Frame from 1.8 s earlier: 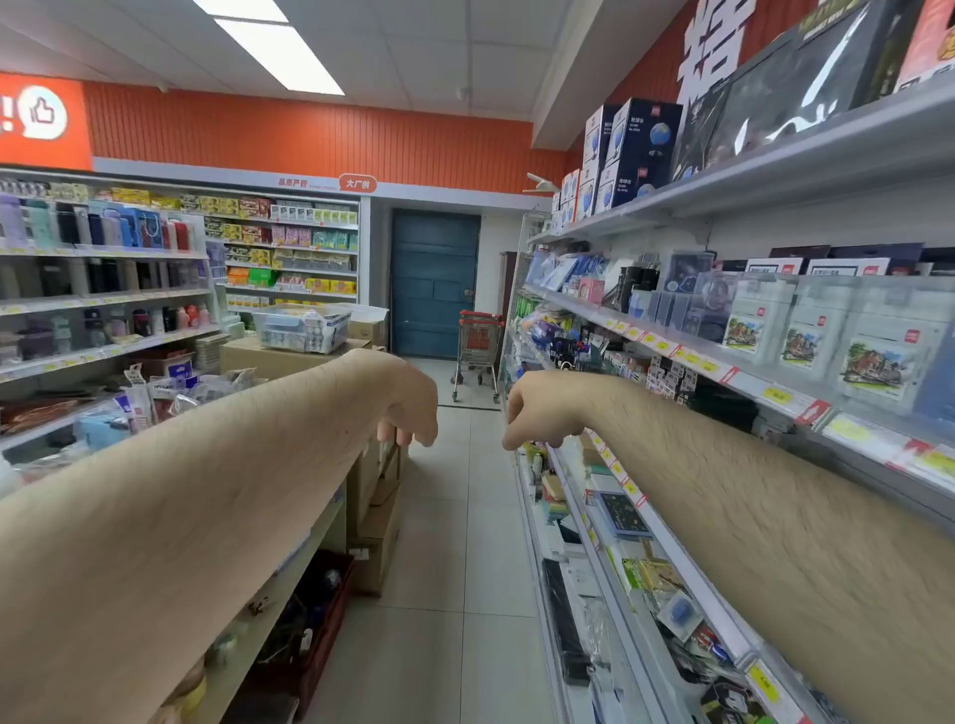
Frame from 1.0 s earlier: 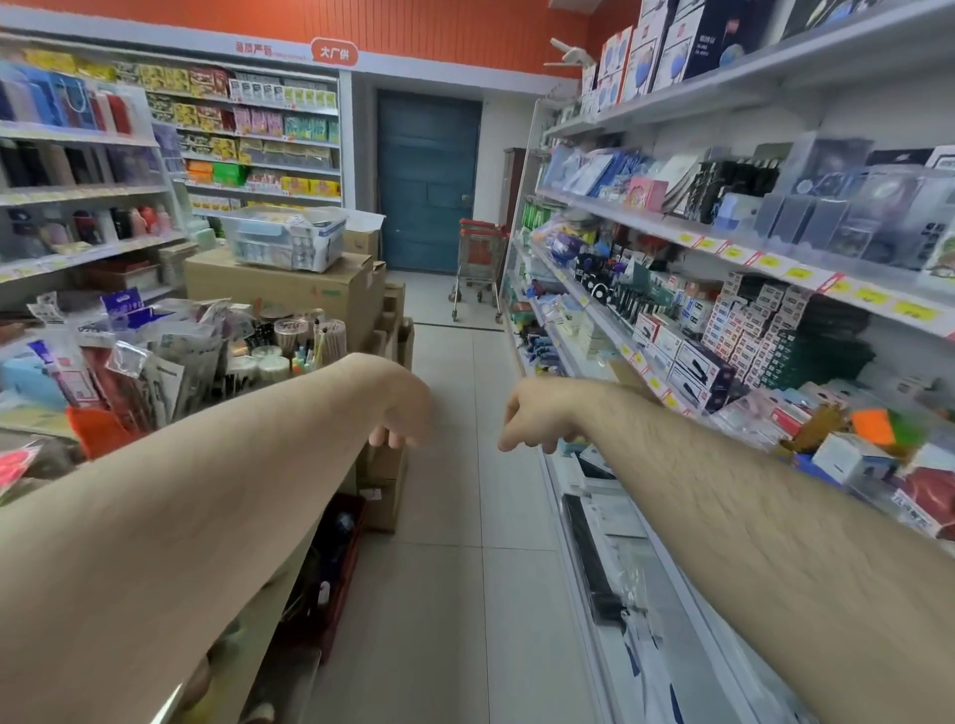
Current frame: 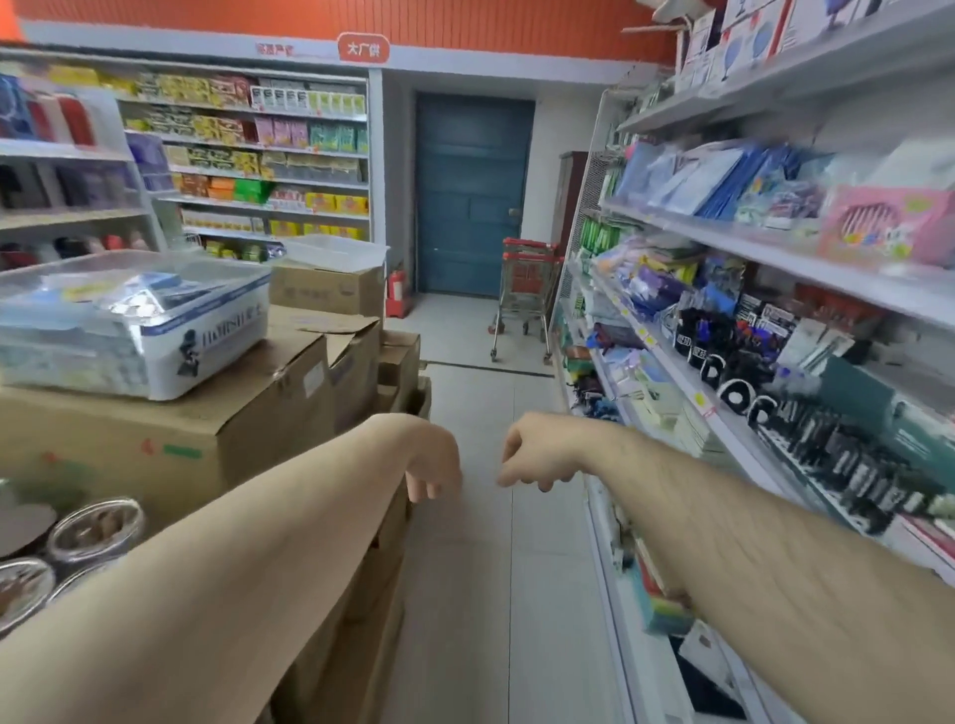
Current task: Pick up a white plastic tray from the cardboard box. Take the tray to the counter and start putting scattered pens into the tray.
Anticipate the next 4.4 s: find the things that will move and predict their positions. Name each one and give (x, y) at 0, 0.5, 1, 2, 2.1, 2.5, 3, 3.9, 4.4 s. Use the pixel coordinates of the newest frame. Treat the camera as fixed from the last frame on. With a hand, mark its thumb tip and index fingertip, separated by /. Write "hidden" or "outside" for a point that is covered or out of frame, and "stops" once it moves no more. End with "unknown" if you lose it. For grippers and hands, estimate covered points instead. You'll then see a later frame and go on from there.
white plastic tray: (334, 252) (334, 252) (334, 252) (359, 240) (361, 239) (401, 283) (392, 320) (294, 691) hidden
left hand: (458, 480)/(449, 482) (473, 353)/(470, 359) (421, 273)/(420, 287) unknown
right hand: (496, 478)/(509, 478) (500, 341)/(502, 345) (472, 286)/(468, 290) (401, 248)/(407, 247) (409, 251)/(413, 253) (420, 288)/(413, 291) (418, 322)/(410, 316) (330, 563)/(320, 570) outside

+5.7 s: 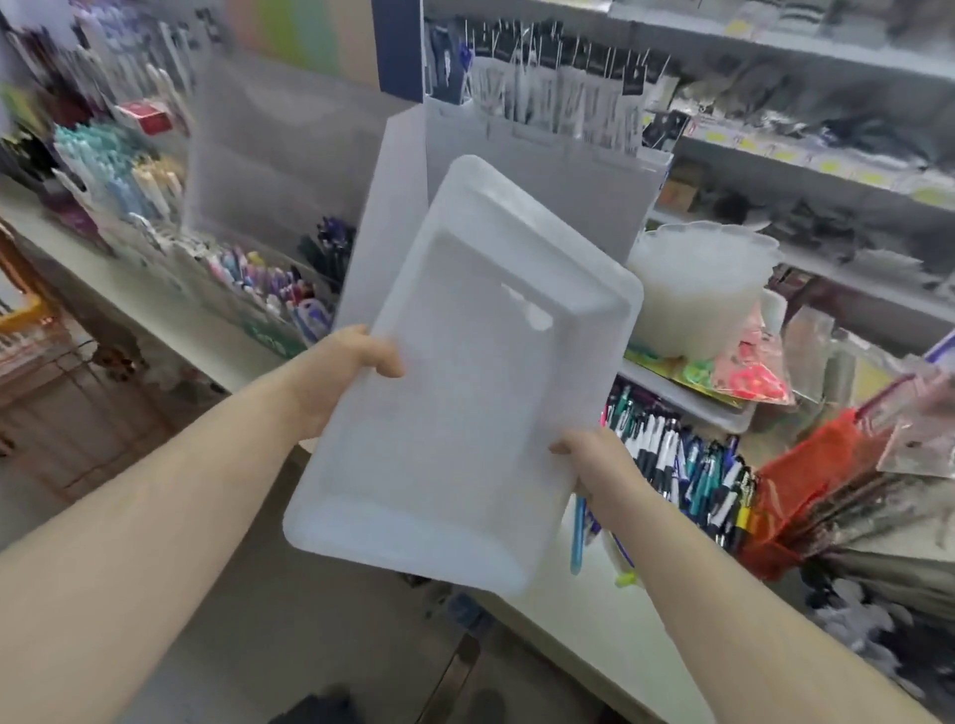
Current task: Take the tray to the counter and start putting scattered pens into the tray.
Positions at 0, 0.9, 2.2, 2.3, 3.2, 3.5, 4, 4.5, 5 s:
white plastic tray: (466, 381) (511, 328) (522, 338) (521, 335) (530, 345) (531, 337) (538, 341) (561, 326) (571, 324)
bunch of teal, black and white pens: hidden (704, 473) (698, 465) (696, 464) (733, 469) (737, 463) (715, 444) (605, 362) (589, 373)
left hand: (394, 381)/(421, 361) (484, 303)/(494, 282) (488, 326)/(496, 306) (483, 323)/(494, 302) (484, 333)/(497, 307) (478, 326)/(493, 303) (481, 329)/(498, 311) (486, 320)/(511, 305) (490, 317)/(514, 306)
right hand: (555, 452)/(552, 446) (684, 490)/(718, 504) (669, 469)/(705, 486) (669, 470)/(709, 487) (704, 478)/(732, 486) (710, 475)/(731, 480) (699, 452)/(693, 446) (588, 394)/(605, 373) (564, 411)/(646, 381)

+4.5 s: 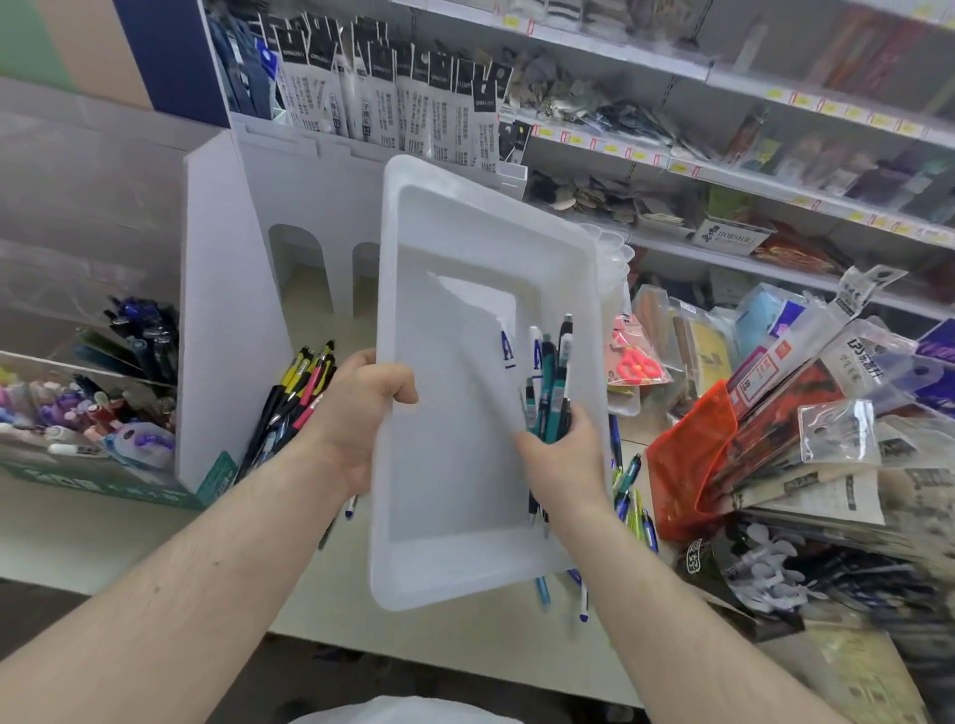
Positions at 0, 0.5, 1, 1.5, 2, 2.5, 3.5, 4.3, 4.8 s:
white plastic tray: (489, 382) (505, 383) (510, 393) (516, 399) (525, 404) (516, 415) (460, 408) (447, 408) (446, 415)
bunch of teal, black and white pens: (545, 411) (533, 428) (549, 457) (559, 480) (577, 501) (570, 512) (508, 497) stops
bunch of lime, blue and white pens: (630, 505) hidden hidden hidden hidden hidden (608, 517) (613, 528) (617, 524)
left hand: (410, 402)/(420, 365) (416, 400)/(431, 371) (428, 405)/(443, 366) (434, 401)/(459, 383) (438, 403)/(456, 364) (437, 412)/(454, 384) (382, 424)/(414, 403) (369, 425)/(390, 390) (369, 429)/(390, 396)
right hand: (522, 435)/(531, 409) (504, 462)/(570, 406) (538, 445)/(579, 426) (532, 435)/(542, 420) (557, 440)/(556, 418) (539, 445)/(551, 424) (573, 529)/(649, 517) (580, 523)/(613, 528) (596, 523)/(623, 517)

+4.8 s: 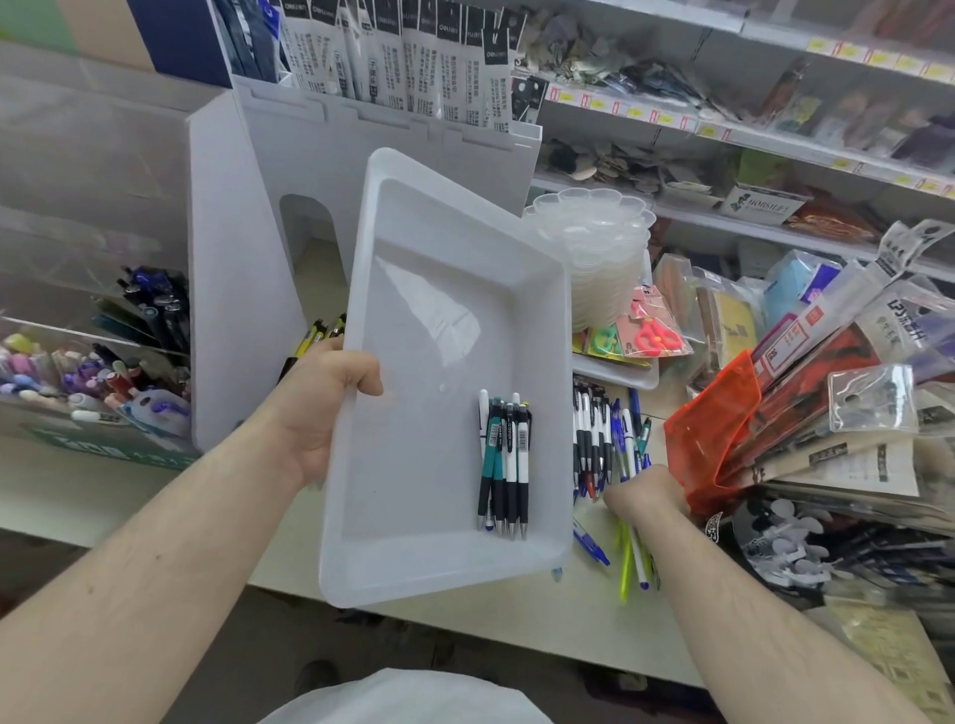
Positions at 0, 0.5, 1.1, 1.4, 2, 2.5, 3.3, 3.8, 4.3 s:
white plastic tray: (454, 382) (454, 384) (472, 390) (492, 373) (507, 348) (493, 357) (497, 358) (505, 386) (493, 386)
bunch of lime, blue and white pens: (631, 497) (644, 488) (615, 387) (501, 388) (491, 380) (486, 407) (495, 410) (500, 448) (483, 467)
left hand: (376, 395)/(397, 363) (377, 397)/(400, 360) (390, 407)/(414, 370) (397, 405)/(425, 358) (426, 405)/(435, 347) (408, 387)/(419, 372) (406, 388)/(421, 348) (414, 406)/(432, 361) (404, 402)/(403, 391)
right hand: (610, 496)/(638, 491) (623, 489)/(627, 480) (567, 385)/(590, 361) (474, 406)/(491, 382) (474, 405)/(525, 366) (458, 433)/(547, 375) (450, 483)/(497, 480) (534, 328)/(557, 350) (446, 388)/(452, 393)

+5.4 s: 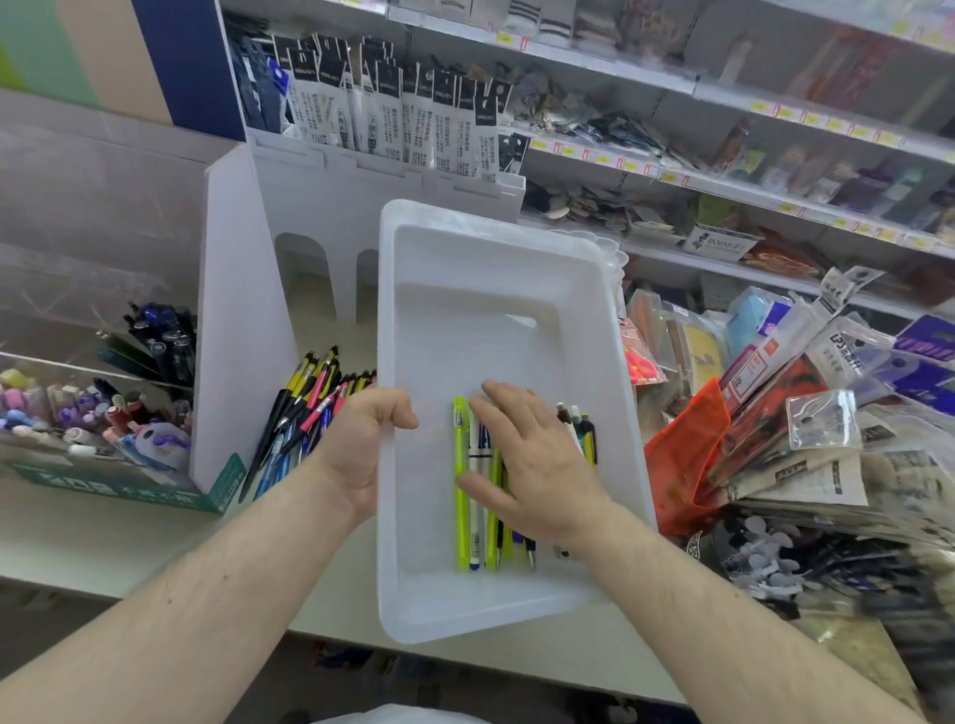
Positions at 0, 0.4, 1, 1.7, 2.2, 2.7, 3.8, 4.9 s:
white plastic tray: (507, 418) (515, 418) (463, 403) (417, 410) (425, 406) (436, 405) (447, 424) (455, 419)
bunch of lime, blue and white pens: (489, 481) (495, 483) (464, 475) stops
bunch of white, black and red pens: hidden hidden hidden (575, 459) (575, 459) (588, 470) (603, 484) (637, 487)
left hand: (414, 428)/(449, 400) (435, 429)/(461, 397) (379, 422)/(396, 397) (336, 437)/(360, 402) (347, 438)/(373, 401) (358, 436)/(390, 405) (373, 447)/(402, 416) (381, 445)/(401, 417)
right hand: (460, 467)/(475, 400) (446, 510)/(446, 420) (622, 377)/(625, 366) (616, 496)/(625, 503) (615, 455)/(622, 458) (595, 474)/(617, 491) (586, 494)/(610, 483) (606, 492)/(630, 482)

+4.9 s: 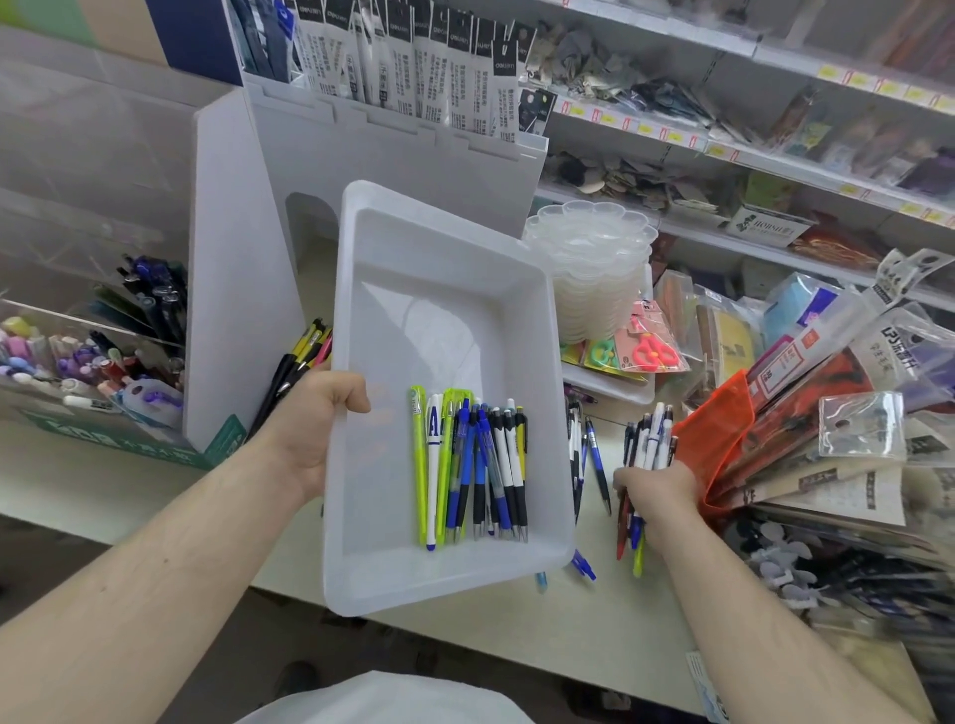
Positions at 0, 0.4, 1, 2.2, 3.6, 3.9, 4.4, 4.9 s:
white plastic tray: (448, 396) (467, 385) (467, 371) (485, 384) (449, 383) (414, 367) (381, 364) (373, 381)
bunch of white, black and red pens: (645, 481) (568, 394) (394, 434) (383, 475) (320, 455) stops
left hand: (366, 418)/(391, 390) (394, 405)/(417, 373) (391, 360)/(410, 360) (390, 350)/(431, 366) (366, 394)/(403, 401) (334, 392)/(367, 391) (302, 393)/(341, 394) (286, 415)/(313, 399)
right hand: (612, 483)/(640, 475) (524, 400)/(539, 383) (373, 441)/(405, 391) (384, 450)/(371, 371) (494, 419)/(519, 413) (606, 407)/(601, 409) (514, 505)/(559, 509) (539, 433)/(597, 455)

